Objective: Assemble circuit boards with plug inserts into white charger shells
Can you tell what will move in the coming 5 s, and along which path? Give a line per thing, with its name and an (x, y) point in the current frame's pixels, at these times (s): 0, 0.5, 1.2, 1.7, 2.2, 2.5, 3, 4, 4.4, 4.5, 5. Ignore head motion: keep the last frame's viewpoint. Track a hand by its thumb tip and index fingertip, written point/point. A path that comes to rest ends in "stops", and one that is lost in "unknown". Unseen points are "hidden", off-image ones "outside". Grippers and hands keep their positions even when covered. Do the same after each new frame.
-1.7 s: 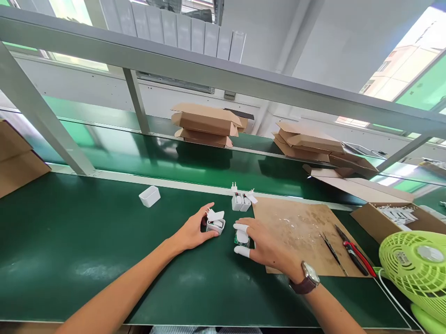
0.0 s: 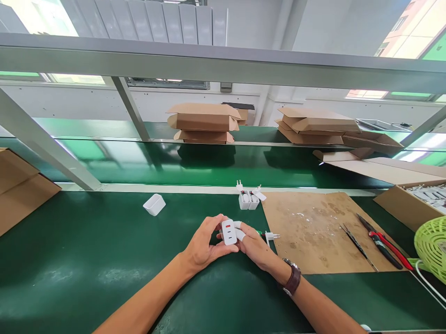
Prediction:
white charger with plug insert: (229, 232) (228, 230) (226, 220) (229, 206) (237, 199) stops
white charger shell: (155, 204) (155, 204) (155, 204) (155, 204) (155, 204) (161, 207) (216, 221) (220, 226) stops
green circuit board with plug insert: (263, 235) (263, 235) (263, 235) (263, 235) (263, 235) (253, 236) (237, 249) (237, 224) stops
left hand: (234, 249)/(222, 216) (233, 246)/(220, 213) (225, 231)/(215, 206) (228, 215)/(225, 200) (201, 206)/(195, 191) (165, 210)/(163, 196) (223, 230)/(221, 209) (220, 234)/(221, 209) (221, 233)/(223, 210) stops
right hand: (230, 230)/(222, 226) (228, 230)/(220, 227) (236, 221)/(227, 215) (266, 200)/(264, 190) (264, 213)/(262, 211) (251, 243)/(247, 237) (238, 258)/(231, 235) (240, 237)/(237, 216) stops

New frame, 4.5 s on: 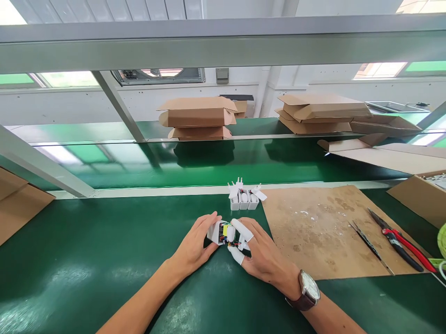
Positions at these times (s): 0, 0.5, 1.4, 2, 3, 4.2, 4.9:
white charger shell: (216, 232) (216, 232) (219, 235) (220, 233) (217, 235) (224, 239) (213, 227)
green circuit board with plug insert: (230, 235) (230, 234) (225, 235) (223, 229) (220, 234) hidden (217, 221)
left hand: (217, 238)/(217, 215) (217, 240)/(219, 217) (221, 242)/(219, 215) (218, 243)/(211, 210) (218, 236)/(215, 224) (223, 245)/(216, 221) (215, 233)/(208, 209)
right hand: (238, 242)/(232, 221) (239, 242)/(232, 222) (232, 248)/(226, 229) (230, 239)/(219, 231) (229, 241)/(223, 232) (229, 231)/(219, 229) (236, 225)/(227, 217)

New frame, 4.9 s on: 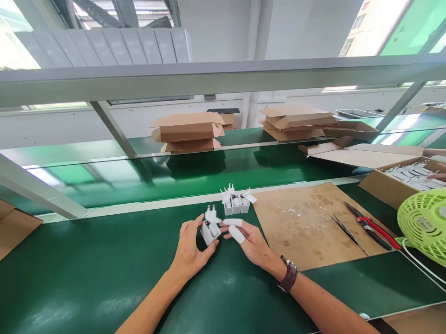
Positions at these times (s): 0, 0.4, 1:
white charger shell: (210, 231) (208, 207) (219, 207)
green circuit board with plug insert: (213, 225) (208, 202) (219, 201)
left hand: (212, 238)/(204, 216) (213, 213)/(205, 199) (222, 216)/(215, 203)
right hand: (230, 226)/(222, 221) (252, 208)/(255, 193) (247, 212)/(248, 196)

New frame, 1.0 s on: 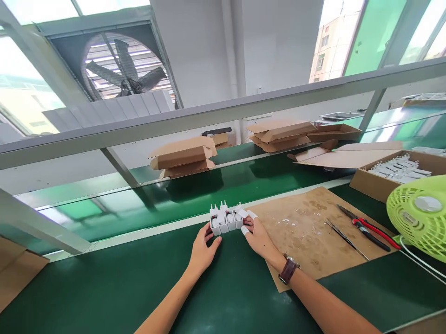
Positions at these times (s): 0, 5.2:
right hand: (243, 228)/(243, 212) outside

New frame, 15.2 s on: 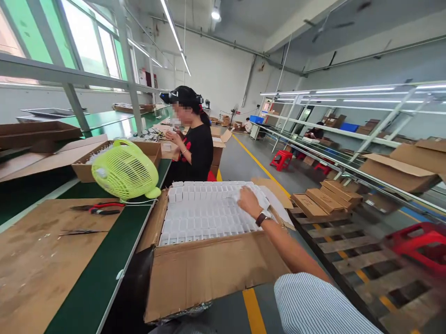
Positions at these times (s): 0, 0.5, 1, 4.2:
bunch of white charger shells: (237, 197) (260, 195) hidden hidden
right hand: (233, 201)/(234, 196) (254, 193)/(258, 195) unknown

